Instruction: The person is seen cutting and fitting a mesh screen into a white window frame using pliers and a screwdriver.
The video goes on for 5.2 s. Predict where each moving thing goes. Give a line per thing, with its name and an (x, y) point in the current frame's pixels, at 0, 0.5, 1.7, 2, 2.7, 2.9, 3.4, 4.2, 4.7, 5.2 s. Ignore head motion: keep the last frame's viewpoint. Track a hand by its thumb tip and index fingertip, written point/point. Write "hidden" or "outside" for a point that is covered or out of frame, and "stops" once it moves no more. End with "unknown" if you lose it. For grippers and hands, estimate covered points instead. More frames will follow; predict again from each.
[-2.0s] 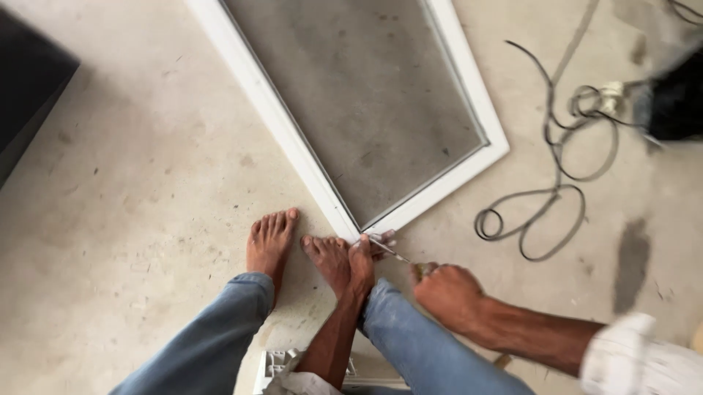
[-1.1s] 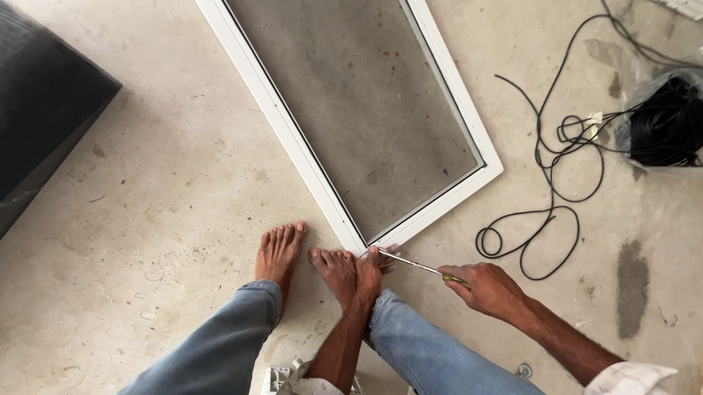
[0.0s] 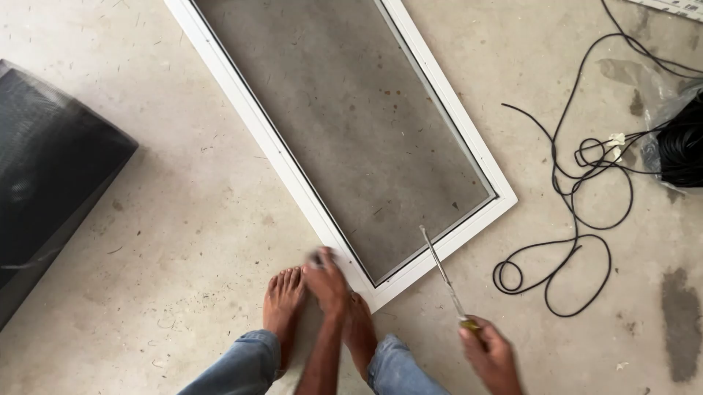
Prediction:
white window frame with mesh screen: (335, 115) (336, 102) (356, 138) (367, 170) stops
yellow-handled screwdriver: (453, 294) (507, 197) (431, 258) (447, 303) (470, 324) (470, 318) (454, 307) (472, 313) (471, 303) (461, 326)
small grey metal piece: (315, 259) (312, 243) (178, 247) (305, 271) (408, 301) (407, 300) hidden hidden hidden hidden
left hand: (322, 249)/(328, 254) (331, 241)/(315, 242) (208, 237)/(178, 248) (324, 273)/(321, 262) (423, 289)/(428, 294) (424, 289)/(429, 294) (409, 286)/(423, 288) (419, 285)/(427, 291) (419, 283)/(430, 288) (413, 293)/(421, 290)
right hand: (466, 331)/(465, 319) (491, 219)/(488, 220) (434, 282)/(428, 278) (458, 332)/(455, 319) (495, 349)/(481, 326) (498, 343)/(483, 320) (485, 340)/(467, 308) (499, 334)/(482, 315) (501, 324)/(483, 307) (484, 357)/(472, 328)

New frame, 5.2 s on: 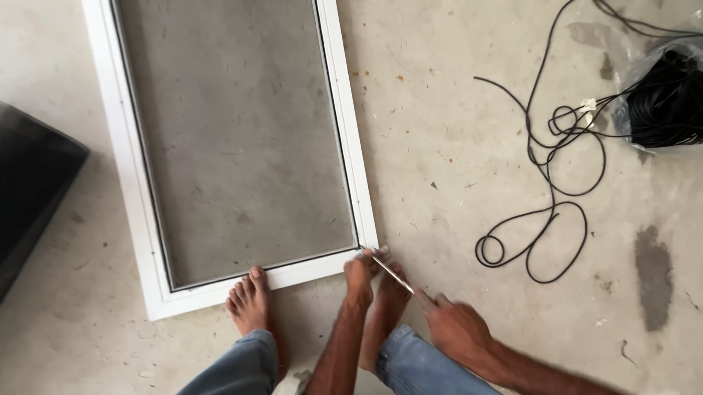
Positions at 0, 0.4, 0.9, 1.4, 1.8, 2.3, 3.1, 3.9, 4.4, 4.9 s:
yellow-handled screwdriver: (409, 287) (404, 305) (399, 300) (393, 277) (395, 299) (397, 324) (403, 313) (410, 296) (405, 289) (416, 295)
left hand: (368, 257)/(377, 253) (365, 255)/(376, 259) (364, 252)/(376, 257) (354, 246)/(369, 251) (364, 240)/(373, 238) (381, 255)/(390, 257) stops
right hand: (430, 317)/(420, 288) (418, 328)/(411, 306) (413, 326)/(406, 301) (403, 291)/(396, 277) (389, 288)/(385, 283) (393, 355)/(400, 329) (406, 343)/(408, 316) (419, 327)/(416, 301) (430, 327)/(423, 310) (437, 327)/(431, 299)

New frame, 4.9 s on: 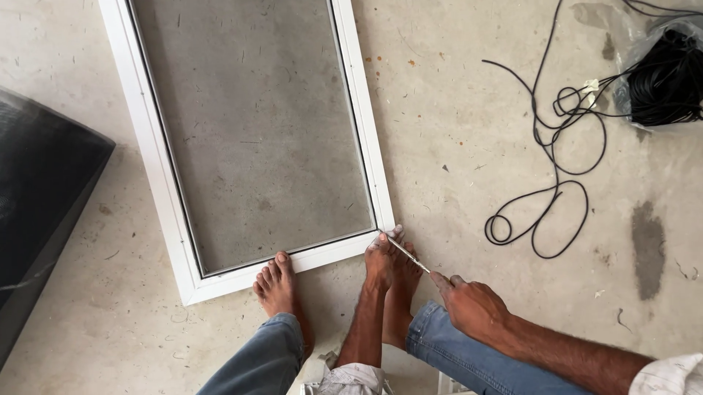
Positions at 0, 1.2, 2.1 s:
yellow-handled screwdriver: (424, 269) (423, 252) (429, 250)
left hand: (383, 233)/(395, 234) (382, 230)/(398, 227) (361, 243)/(371, 249)
right hand: (448, 299)/(439, 272) (454, 279)/(445, 263) (449, 269)/(440, 254)

